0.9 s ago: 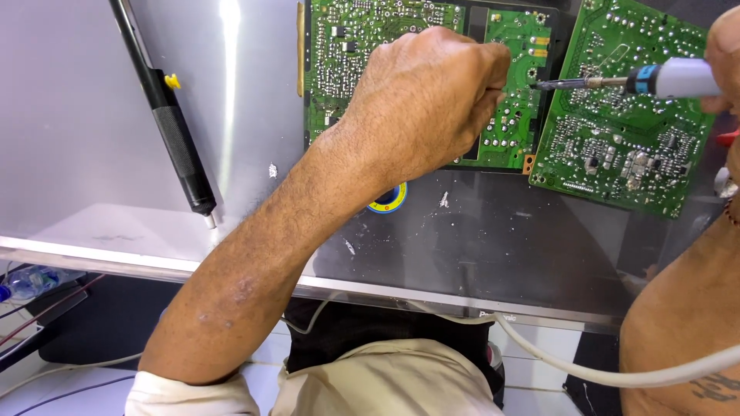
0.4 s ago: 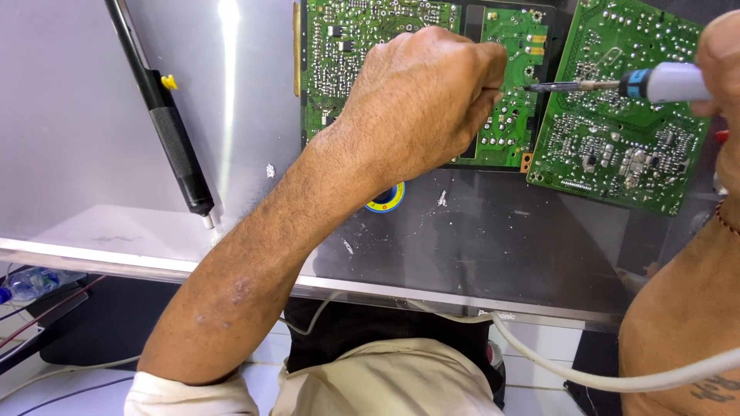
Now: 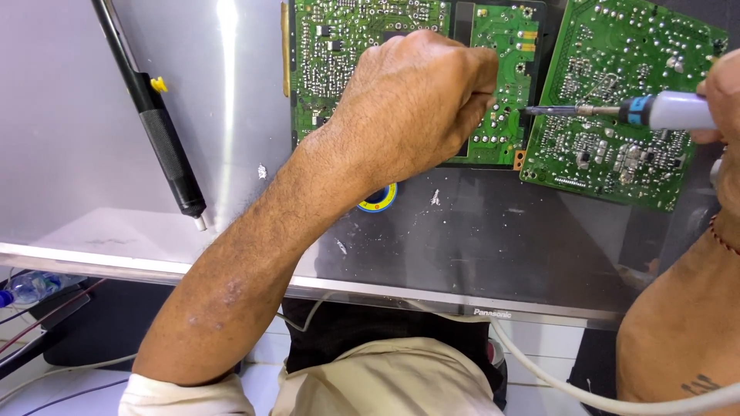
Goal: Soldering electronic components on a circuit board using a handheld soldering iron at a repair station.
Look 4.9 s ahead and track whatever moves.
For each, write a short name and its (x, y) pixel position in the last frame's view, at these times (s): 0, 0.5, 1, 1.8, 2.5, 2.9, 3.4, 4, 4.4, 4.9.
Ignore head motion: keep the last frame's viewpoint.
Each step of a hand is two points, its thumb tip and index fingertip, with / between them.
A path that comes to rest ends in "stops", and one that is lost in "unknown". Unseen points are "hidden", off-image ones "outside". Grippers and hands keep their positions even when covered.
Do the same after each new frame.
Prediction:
soldering iron with pale handle and blue collar: (645, 111) (636, 109) (628, 110) stops
right hand: (696, 111)/(708, 83) (681, 99)/(675, 80) (677, 94)/(685, 107) (684, 98)/(682, 89) (676, 97)/(676, 98) (654, 100)/(671, 106) (669, 99)/(672, 108) (691, 93)/(678, 92) (683, 93)/(680, 87) (693, 98)/(693, 78)

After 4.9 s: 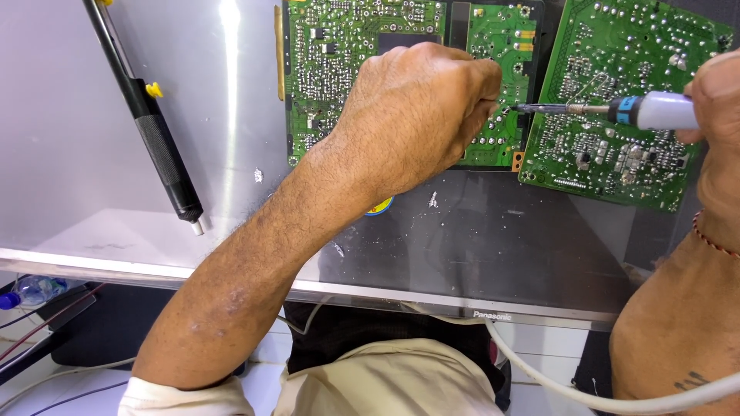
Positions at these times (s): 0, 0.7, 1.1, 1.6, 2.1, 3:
left hand: (480, 97)/(472, 109) (488, 95)/(476, 108) (493, 90)/(476, 107) (486, 94)/(475, 108) (473, 95)/(466, 114) (462, 102)/(467, 115)
right hand: (700, 97)/(699, 76) (679, 94)/(674, 90) (658, 115)/(678, 94) (670, 90)/(687, 100) (660, 128)/(669, 98) (682, 81)/(681, 103)

